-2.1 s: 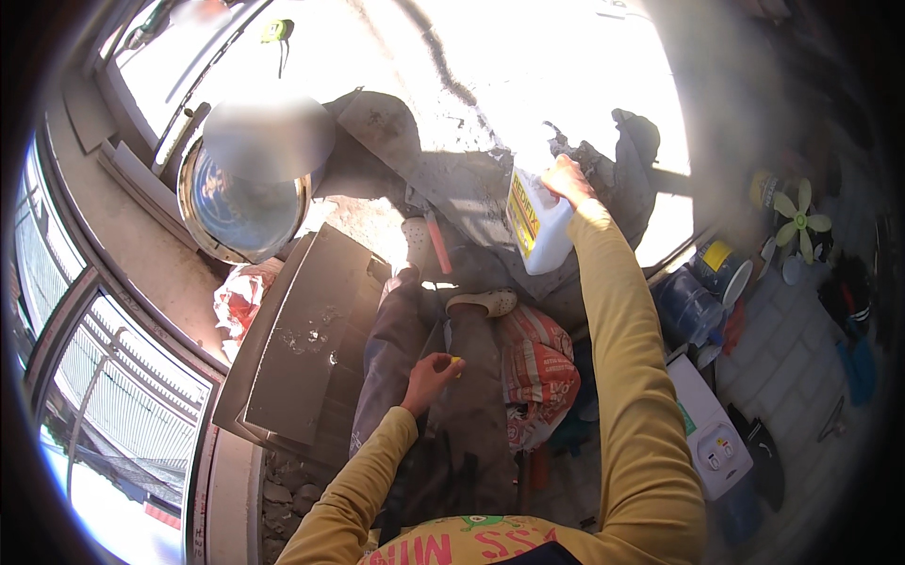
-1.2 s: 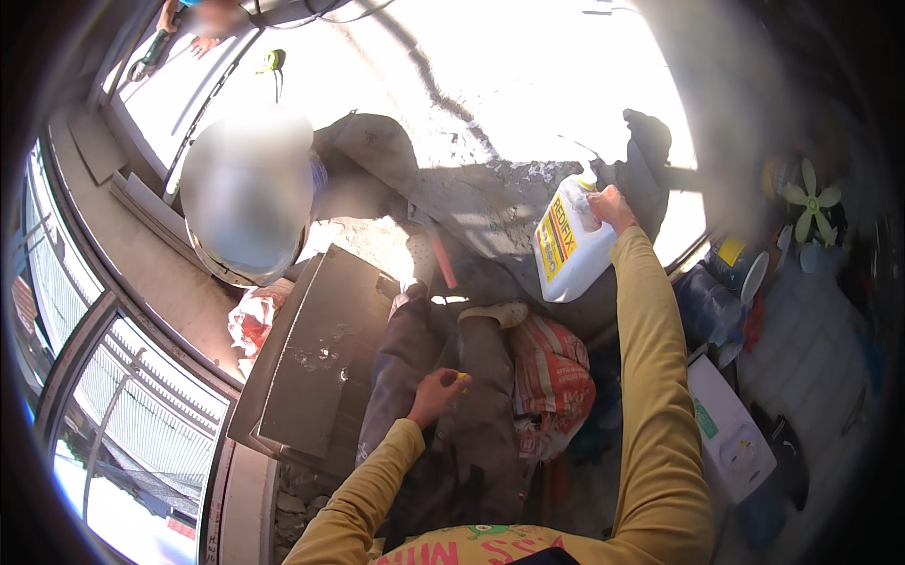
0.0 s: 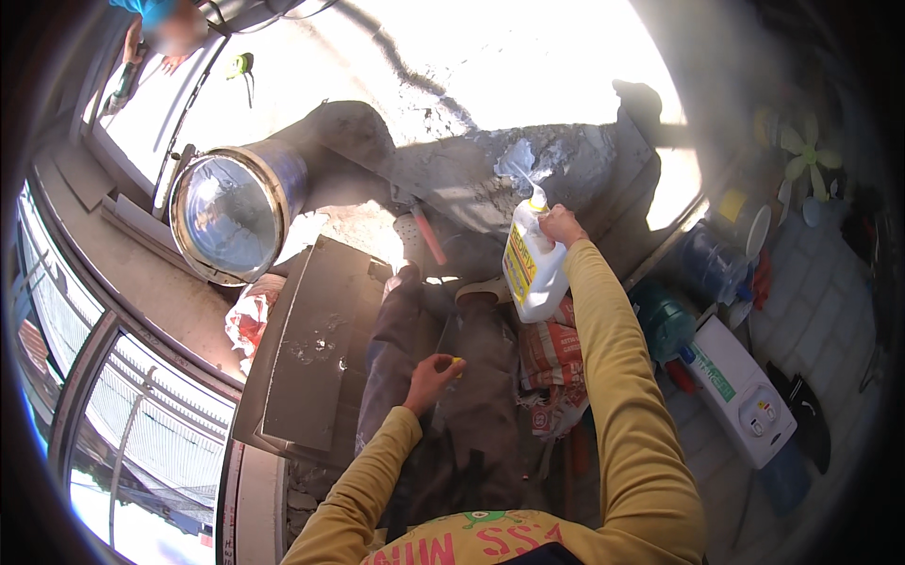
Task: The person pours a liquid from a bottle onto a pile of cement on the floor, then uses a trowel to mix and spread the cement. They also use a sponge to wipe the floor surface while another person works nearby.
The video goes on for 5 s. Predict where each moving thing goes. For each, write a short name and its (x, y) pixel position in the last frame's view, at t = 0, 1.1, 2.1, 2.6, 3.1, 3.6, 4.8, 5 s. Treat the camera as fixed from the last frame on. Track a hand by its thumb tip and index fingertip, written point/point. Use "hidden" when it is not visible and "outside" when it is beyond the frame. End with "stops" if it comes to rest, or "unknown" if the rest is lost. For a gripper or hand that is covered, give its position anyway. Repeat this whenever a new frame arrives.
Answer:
white plastic Redifix jug: (536, 261) (519, 182) (574, 191) (591, 227) (570, 269) (525, 256) (550, 208) (550, 251)
yellow bottle cap: (458, 363) (459, 353) (465, 359) (464, 359) (460, 365) (460, 364) (505, 217) (541, 228)
left hand: (459, 363)/(452, 363) (460, 353)/(456, 353) (465, 360)/(459, 360) (468, 359)/(459, 360) (462, 364)/(454, 365) (461, 364)/(453, 363) (513, 232)/(502, 204) (544, 242)/(545, 212)
right hand: (544, 219)/(550, 223) (506, 130)/(526, 130) (591, 151)/(592, 144) (614, 192)/(616, 192) (582, 227)/(587, 237) (531, 210)/(535, 209) (556, 224)/(570, 217) (543, 266)/(555, 253)

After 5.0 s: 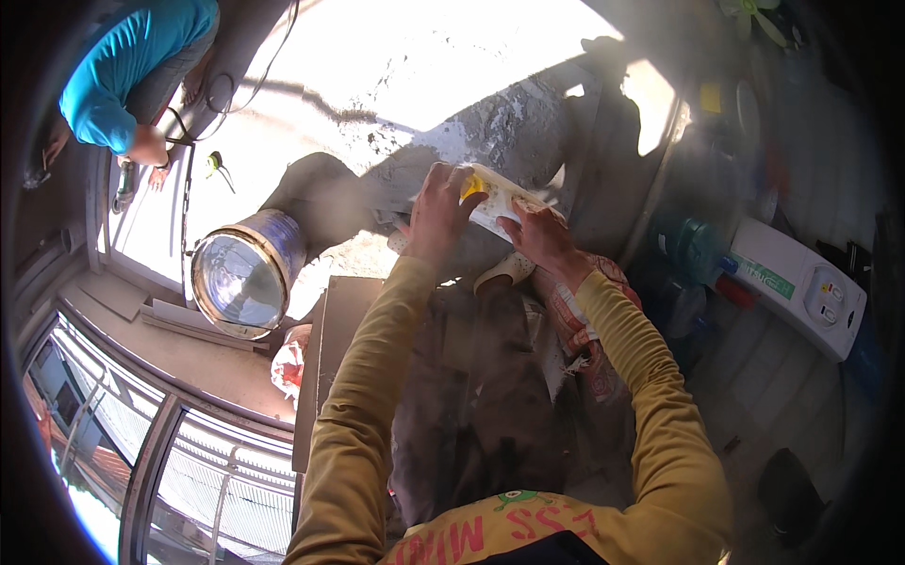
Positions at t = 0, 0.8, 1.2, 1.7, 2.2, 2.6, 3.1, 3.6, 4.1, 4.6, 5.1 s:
white plastic Redifix jug: (506, 205) (577, 244) (614, 249) (689, 309) (656, 355) (636, 341) hidden hidden hidden hidden hidden
yellow bottle cap: (472, 185) (552, 234) (572, 231) (705, 287) (672, 363) hidden hidden hidden hidden hidden hidden
left hand: (480, 195)/(469, 169) (552, 248)/(552, 223) (548, 248)/(579, 242) (694, 302)/(704, 293) (689, 296)/(711, 291) (442, 200)/(441, 172) (402, 311)/(387, 293) (383, 369)/(369, 355) (273, 284)/(262, 282) (228, 314)/(219, 304) (214, 291)/(231, 293)
right hand: (502, 221)/(515, 206) (561, 267)/(568, 254) (595, 273)/(594, 271) (683, 317)/(684, 312) (660, 369)/(652, 369) (641, 347)/(634, 347) (642, 368)/(639, 367) (598, 309)/(600, 297) (405, 297)/(402, 288) (260, 286)/(261, 280) (302, 284)/(308, 279)

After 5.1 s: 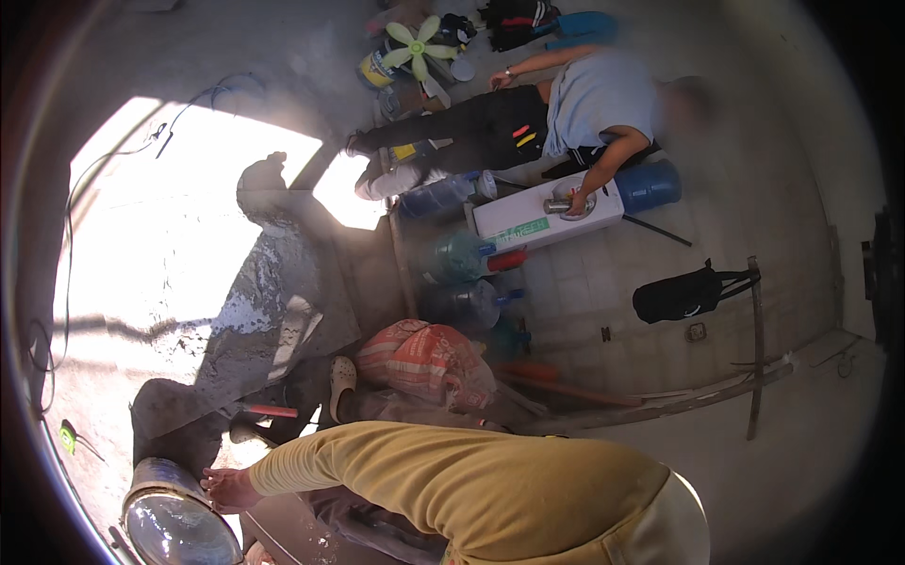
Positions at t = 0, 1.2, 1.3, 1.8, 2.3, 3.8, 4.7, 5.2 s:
large blue water bucket: (178, 523) (178, 523) (178, 523) (178, 531) (187, 526) (346, 370) (336, 330) (342, 328)
left hand: (172, 561)/(182, 556) (154, 523)/(171, 530) (155, 527)/(172, 534) outside outside (406, 344)/(399, 371) (371, 316)/(364, 327) (389, 302)/(386, 327)
right hand: (226, 506)/(225, 498) (408, 443)/(392, 430) (395, 442)/(382, 429) (381, 438)/(376, 431) (366, 418)/(359, 410) (407, 391)/(395, 381) (392, 363)/(384, 359) (394, 367)/(386, 364)

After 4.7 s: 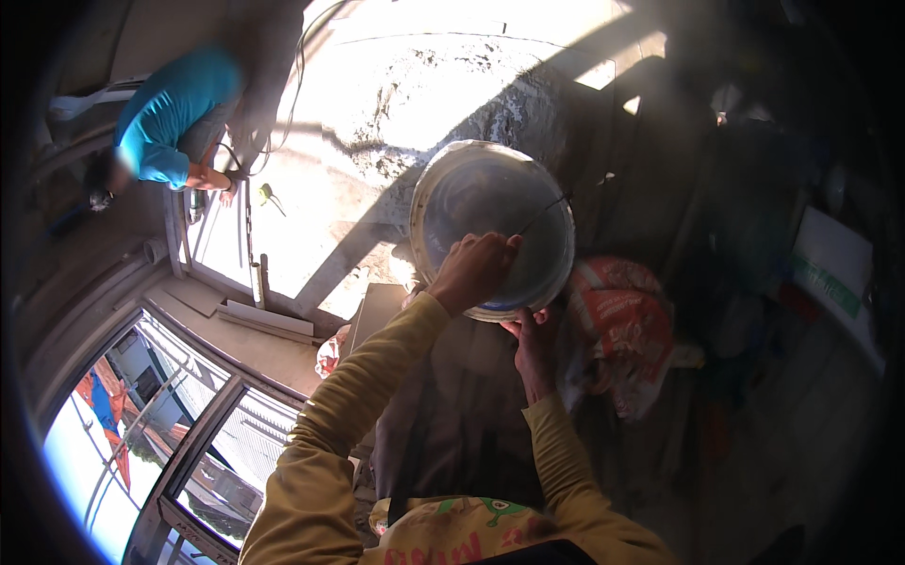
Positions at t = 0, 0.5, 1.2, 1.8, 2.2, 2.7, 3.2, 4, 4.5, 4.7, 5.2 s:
large blue water bucket: (492, 230) (496, 233) (379, 288) (300, 296) (293, 288) (299, 292) stops
left hand: (507, 246)/(500, 250) (525, 247)/(508, 270) (344, 339)/(343, 361) (275, 317)/(279, 337) (278, 306)/(287, 323) (292, 308)/(300, 311) (390, 391)/(383, 382) (372, 399)/(375, 382) (293, 377)/(305, 380) (278, 387)/(292, 391) (281, 353)/(294, 356)
right hand: (518, 306)/(527, 294) (523, 311)/(531, 301) (439, 337)/(448, 319) (345, 307)/(356, 294) (453, 295)/(471, 285) (410, 324)/(425, 316) (459, 367)/(468, 336) (550, 244)/(558, 227) (404, 191)/(417, 178) (391, 192)/(396, 177) (227, 116)/(238, 105)

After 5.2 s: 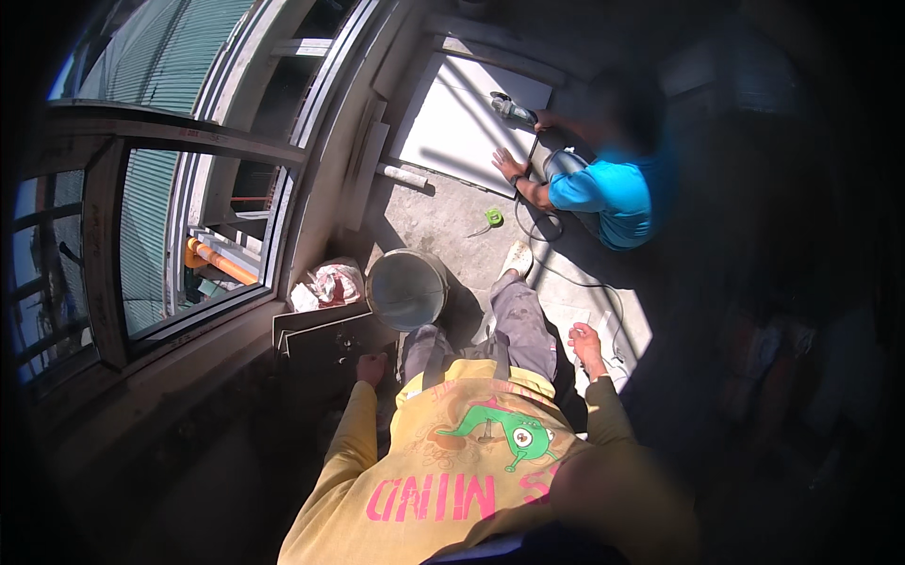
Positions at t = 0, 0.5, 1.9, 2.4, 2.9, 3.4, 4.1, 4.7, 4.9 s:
yellow sponge: hidden hidden hidden hidden hidden (486, 8) (488, 17) (491, 1) outside
left hand: (385, 353)/(384, 365) (407, 306)/(415, 323) (298, 138)/(303, 139) (344, 56)/(347, 63) (356, 159)/(358, 168) (357, 163)/(358, 168) (364, 139)/(369, 149) (362, 124)/(367, 135) (363, 129)/(368, 139)
right hand: (569, 330)/(573, 326) (575, 298)/(578, 296) (476, 148)/(481, 147) (476, 28)/(486, 25) (483, 15)/(483, 8) (485, 6)/(486, 2) (488, 4)/(492, 10) outside outside

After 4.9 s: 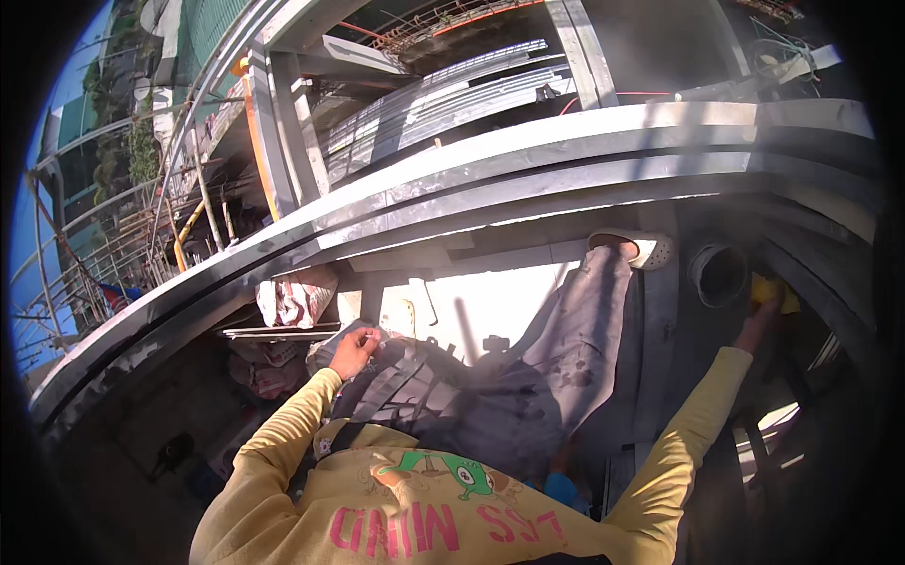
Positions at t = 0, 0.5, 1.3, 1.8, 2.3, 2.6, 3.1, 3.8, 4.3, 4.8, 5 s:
yellow sponge: (772, 294) (504, 271) (264, 427) (304, 417) (310, 395) (340, 371) (360, 348) (313, 374) (334, 435) (327, 446) (323, 455)
left hand: (376, 336)/(377, 339) (210, 344)/(198, 355) (146, 327)/(148, 308) (156, 302)/(146, 289) (294, 395)/(295, 388) (378, 461)/(384, 459) (396, 472)/(405, 469) (404, 481)/(416, 483) (421, 483)/(431, 484) (426, 487)/(438, 483) (430, 487)/(443, 483)
right hand: (776, 282)/(783, 291) (503, 257)/(526, 234) (255, 423)/(269, 406) (300, 414)/(306, 399) (307, 404)/(315, 389) (341, 377)/(337, 361) (368, 352)/(351, 343) (318, 384)/(317, 373) (334, 438)/(334, 432) (330, 450)/(328, 444) (317, 460)/(321, 453)

